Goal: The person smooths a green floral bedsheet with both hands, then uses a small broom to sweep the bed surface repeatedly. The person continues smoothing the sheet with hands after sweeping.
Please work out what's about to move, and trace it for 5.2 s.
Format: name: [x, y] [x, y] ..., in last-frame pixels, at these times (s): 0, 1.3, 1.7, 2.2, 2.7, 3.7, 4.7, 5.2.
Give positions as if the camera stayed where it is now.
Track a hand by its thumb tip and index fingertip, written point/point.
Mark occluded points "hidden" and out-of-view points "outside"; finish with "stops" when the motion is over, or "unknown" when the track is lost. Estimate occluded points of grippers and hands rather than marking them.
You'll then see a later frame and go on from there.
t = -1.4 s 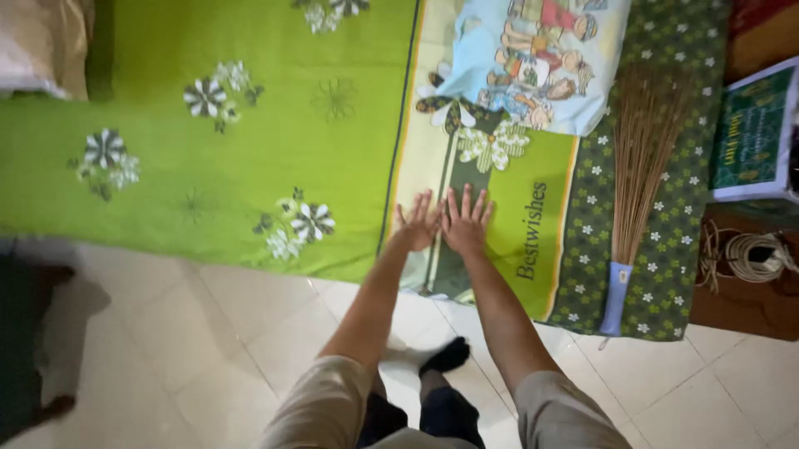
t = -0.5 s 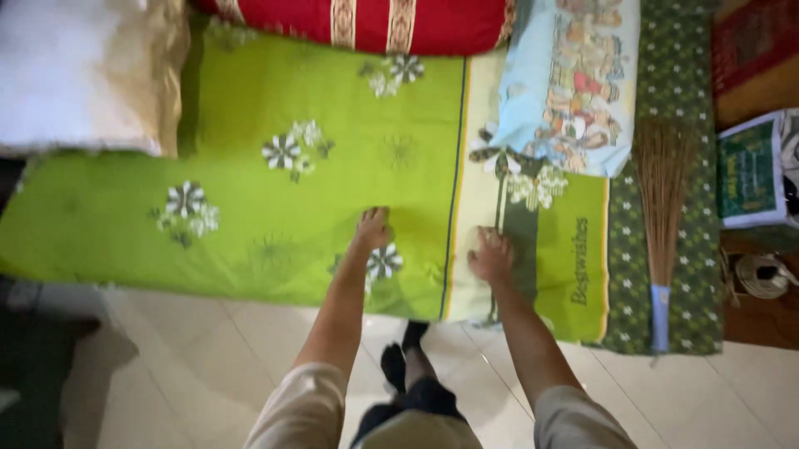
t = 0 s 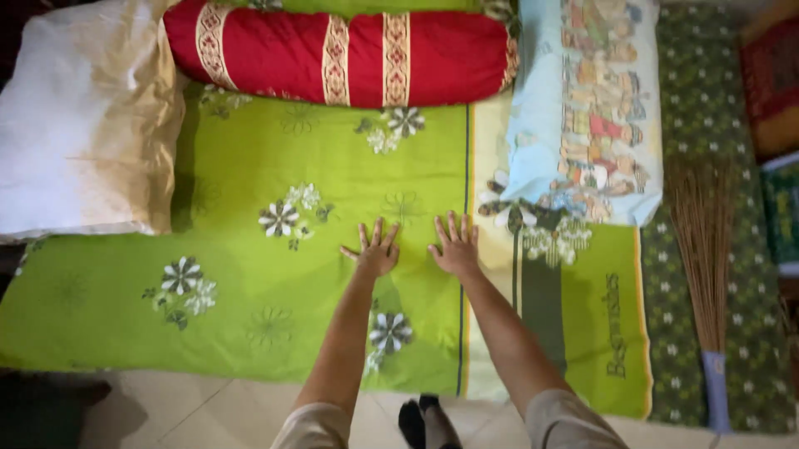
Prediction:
left hand: [397, 247]/[397, 225] [385, 289]/[396, 266] [329, 242]/[336, 222] [325, 252]/[327, 229] [331, 273]/[328, 248] [361, 222]/[363, 203] [354, 265]/[355, 241] [344, 280]/[349, 255]
right hand: [429, 244]/[435, 217] [410, 266]/[425, 246] [371, 240]/[382, 213] [374, 249]/[384, 225] [364, 272]/[376, 247] [373, 222]/[373, 197] [359, 264]/[361, 238] [359, 259]/[371, 237]

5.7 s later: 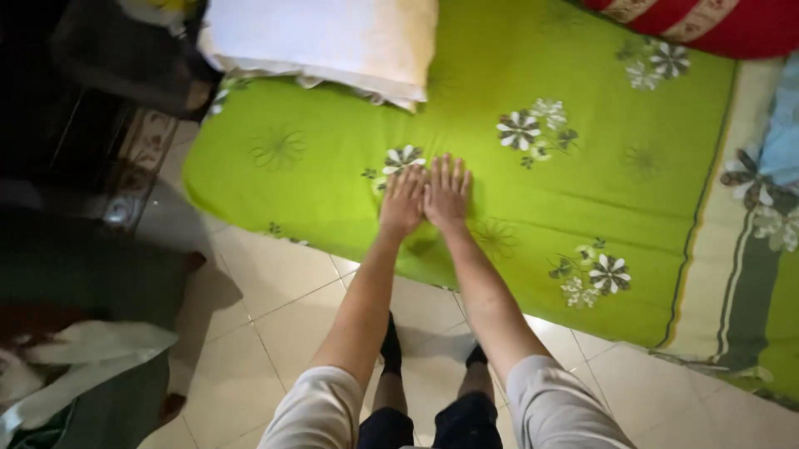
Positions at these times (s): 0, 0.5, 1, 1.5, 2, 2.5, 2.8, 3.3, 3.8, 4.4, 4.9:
left hand: [423, 197]/[427, 169] [379, 174]/[385, 154] [258, 152]/[249, 130] [231, 156]/[220, 137] [352, 180]/[341, 153] [456, 208]/[457, 182] [536, 226]/[544, 201] [615, 246]/[622, 219] [651, 249]/[663, 225] [743, 288]/[760, 266] outside
right hand: [427, 186]/[436, 157] [392, 161]/[405, 136] [263, 154]/[257, 130] [248, 165]/[235, 148] [361, 168]/[355, 146] [475, 211]/[475, 188] [559, 235]/[559, 212] [626, 254]/[630, 232] [672, 258]/[683, 237] [754, 290]/[777, 270] outside

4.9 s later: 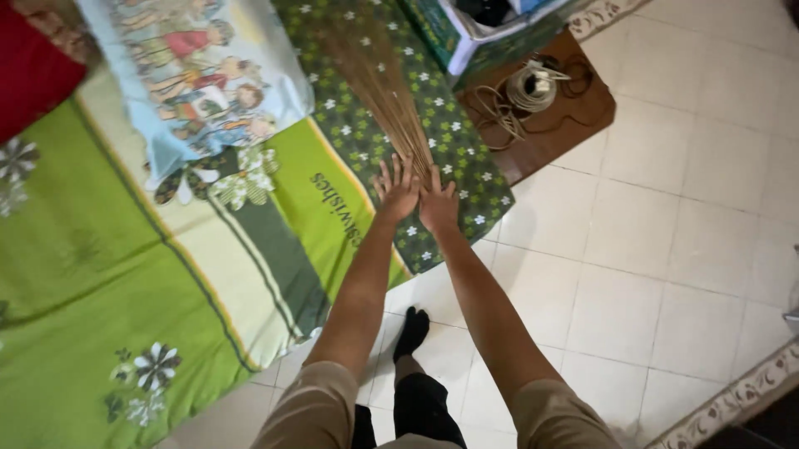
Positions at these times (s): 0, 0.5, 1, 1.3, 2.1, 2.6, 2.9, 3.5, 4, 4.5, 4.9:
stick broom with blue handle: [404, 135] [383, 165] [169, 278] [212, 255] [370, 213] [398, 211] [403, 209] [456, 215] [244, 344] [184, 328] [182, 317]
left hand: [417, 175]/[411, 153] [405, 190]/[396, 160] [224, 253]/[174, 254] [268, 260]/[217, 252] [410, 222]/[406, 218] [430, 222]/[390, 209] [433, 229]/[423, 215] [458, 233]/[447, 219] [277, 330]/[254, 319] [247, 313]/[215, 296] [229, 321]/[234, 310]
right hand: [421, 197]/[414, 175] [407, 238]/[411, 199] [275, 294]/[254, 274] [274, 294]/[272, 274] [417, 265]/[417, 253] [448, 261]/[443, 240] [450, 259]/[442, 242] [461, 276]/[464, 251] [279, 385]/[281, 353] [230, 368]/[231, 339] [234, 354]/[245, 332]

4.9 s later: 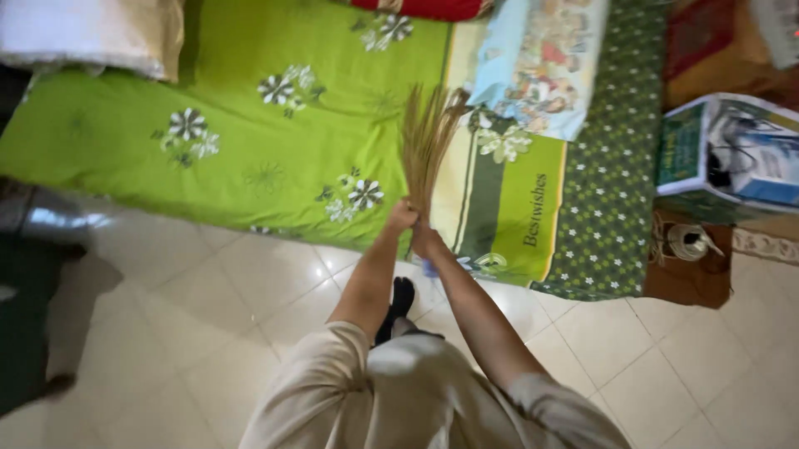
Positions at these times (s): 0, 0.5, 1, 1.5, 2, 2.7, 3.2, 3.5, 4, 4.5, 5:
stick broom with blue handle: [422, 178] [369, 175] [445, 161] [340, 152] [383, 145] [286, 172] [348, 126] [307, 148] [212, 158] [247, 158] [126, 172]
left hand: [424, 206]/[428, 203] [382, 192]/[367, 174] [453, 180]/[446, 162] [341, 178]/[338, 171] [386, 173]/[382, 155] [298, 201]/[300, 201] [361, 167]/[358, 168] [310, 184]/[314, 180] [232, 180]/[236, 179] [264, 188]/[270, 182] [165, 198]/[163, 198]
right hand: [415, 227]/[420, 221] [389, 225]/[387, 206] [438, 204]/[447, 191] [324, 201]/[333, 183] [373, 197]/[385, 178] [293, 224]/[294, 202] [340, 185]/[350, 166] [297, 200]/[307, 199] [209, 206]/[217, 196] [215, 202]/[232, 198] [102, 221]/[109, 199]

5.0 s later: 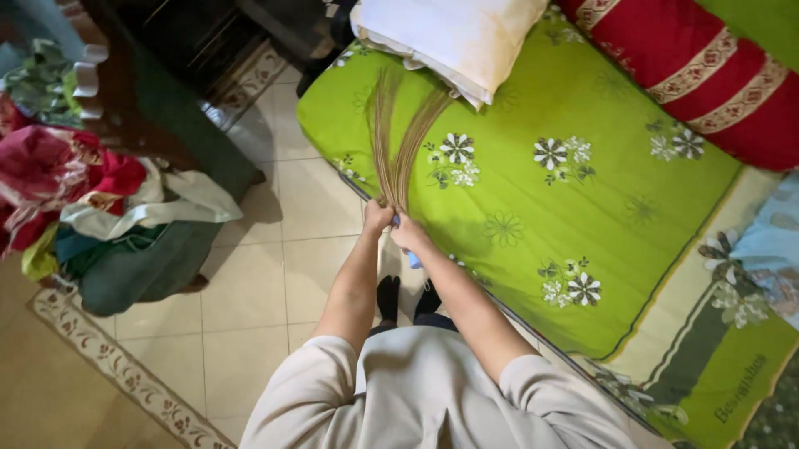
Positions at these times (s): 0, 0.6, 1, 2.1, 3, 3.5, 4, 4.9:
stick broom with blue handle: [395, 175] [431, 180] [378, 176] [520, 228] [568, 248] [635, 315] [628, 301] [682, 385]
left hand: [395, 200]/[388, 195] [438, 204]/[437, 201] [380, 206]/[380, 200] [517, 259]/[518, 258] [559, 276]/[551, 277] [609, 343]/[601, 343] [609, 326]/[606, 321] [659, 405]/[653, 378]
right hand: [387, 228]/[390, 204] [433, 235]/[437, 208] [366, 228]/[367, 219] [503, 282]/[507, 274] [567, 308]/[568, 294] [617, 367]/[620, 358] [613, 356]/[615, 346] outside/[677, 439]

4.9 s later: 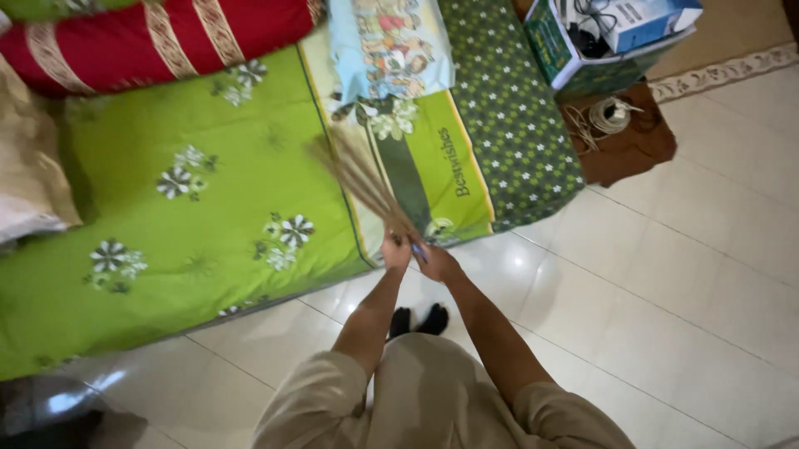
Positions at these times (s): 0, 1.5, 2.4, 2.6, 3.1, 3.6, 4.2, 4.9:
stick broom with blue handle: [385, 208] [500, 185] [551, 185] [544, 184] [414, 207] [322, 224] [332, 209] [289, 164]
left hand: [405, 232]/[388, 220] [514, 214]/[505, 205] [550, 212]/[543, 213] [535, 214]/[533, 210] [419, 233]/[419, 229] [341, 240]/[342, 237] [344, 225]/[343, 224] [315, 182]/[298, 177]
right hand: [414, 252]/[414, 244] [539, 234]/[532, 216] [561, 224]/[560, 223] [547, 225]/[551, 213] [424, 259]/[424, 241] [350, 265]/[344, 246] [350, 249]/[347, 236] [322, 199]/[313, 180]

